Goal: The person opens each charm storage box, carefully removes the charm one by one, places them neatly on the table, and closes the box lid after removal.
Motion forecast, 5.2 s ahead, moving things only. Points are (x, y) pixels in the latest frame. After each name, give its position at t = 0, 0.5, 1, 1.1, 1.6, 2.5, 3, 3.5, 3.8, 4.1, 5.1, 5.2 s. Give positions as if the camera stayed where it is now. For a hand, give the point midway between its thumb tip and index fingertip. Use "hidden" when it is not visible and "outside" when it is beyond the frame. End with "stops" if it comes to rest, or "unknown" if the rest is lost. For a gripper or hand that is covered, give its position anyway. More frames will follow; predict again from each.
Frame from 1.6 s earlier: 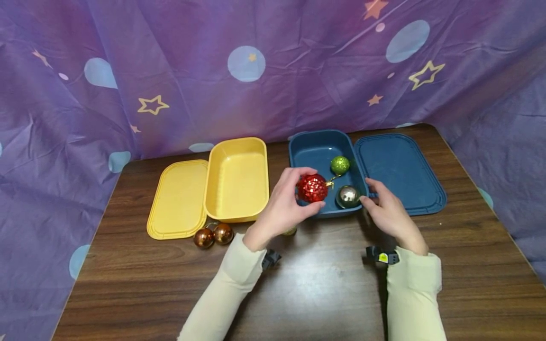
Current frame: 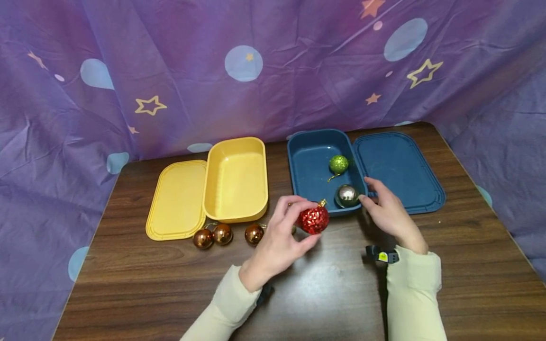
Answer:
red faceted ball ornament: (314, 219) (320, 228) (319, 233) (320, 234) (323, 238) (321, 238) (321, 235) stops
left hand: (324, 220) (325, 229) (327, 234) (328, 235) (330, 237) (328, 237) (327, 231) (326, 228) (325, 227) (323, 226) (322, 210) (325, 207)

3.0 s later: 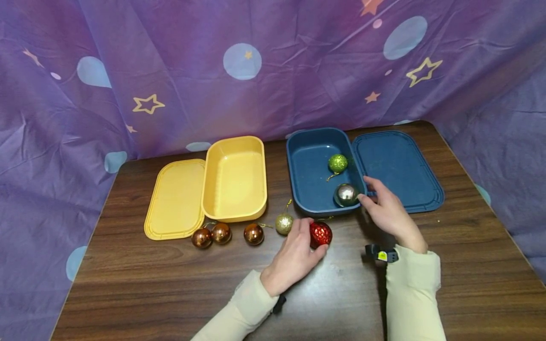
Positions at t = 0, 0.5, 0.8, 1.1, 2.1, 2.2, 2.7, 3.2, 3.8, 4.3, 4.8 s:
green glitter ball ornament: (338, 164) (338, 164) (338, 164) (338, 164) (338, 164) (338, 164) (338, 164) (338, 164) (341, 164) (338, 168) (330, 176)
left hand: (326, 230) (325, 228) (324, 227) (322, 225) (322, 210) (324, 206) (336, 182) (344, 169) (344, 163) (346, 172) (339, 174)

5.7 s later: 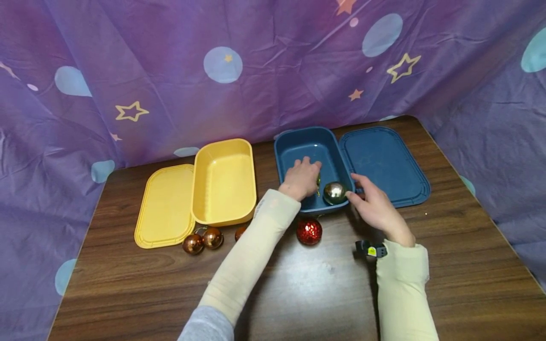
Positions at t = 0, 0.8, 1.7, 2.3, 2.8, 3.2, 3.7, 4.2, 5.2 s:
green glitter ball ornament: (318, 178) (319, 170) (313, 164) (310, 185) (309, 205) (314, 215) (329, 222) (342, 230) (344, 234)
left hand: (324, 176) (322, 170) (324, 163) (318, 183) (318, 201) (323, 217) (339, 225) (350, 230) (349, 235)

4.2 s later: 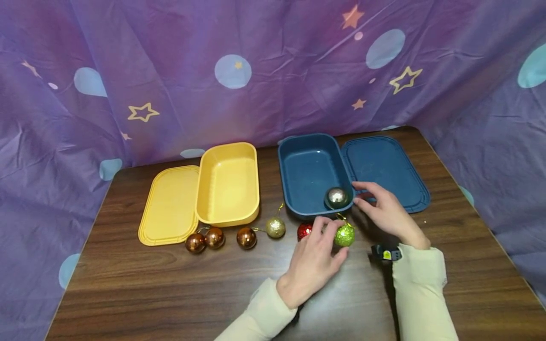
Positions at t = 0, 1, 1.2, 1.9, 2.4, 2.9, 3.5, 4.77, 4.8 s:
left hand: (351, 234) (350, 239) (350, 239) (350, 237) (349, 228) (304, 189) (291, 186) stops
right hand: (358, 189) (358, 190) (358, 190) (358, 190) (358, 191) (359, 190) (360, 186) (336, 192) (336, 192)

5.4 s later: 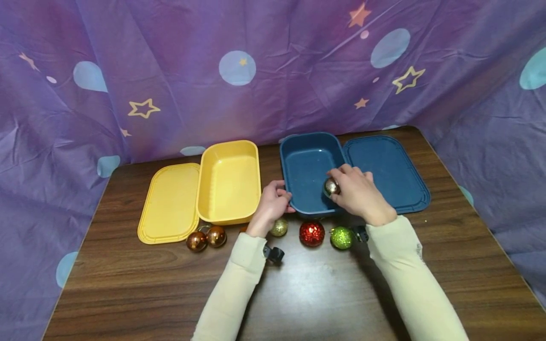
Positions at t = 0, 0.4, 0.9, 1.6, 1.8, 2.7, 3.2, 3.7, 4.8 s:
shiny silver ball ornament: (333, 188) (338, 179) (353, 183) (373, 199) (380, 204) (379, 233) (378, 235) (373, 234) (362, 232)
right hand: (336, 185) (340, 178) (358, 182) (381, 201) (386, 206) (384, 230) (382, 231) (377, 229) (393, 209)

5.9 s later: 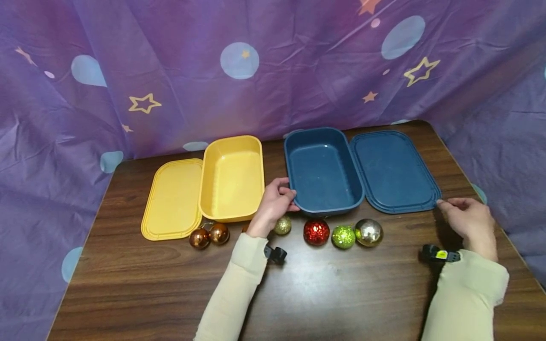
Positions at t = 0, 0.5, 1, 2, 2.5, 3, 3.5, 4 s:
blue plastic box lid: (395, 171) (394, 172) (397, 174) hidden hidden (411, 155) (404, 151) (392, 149)

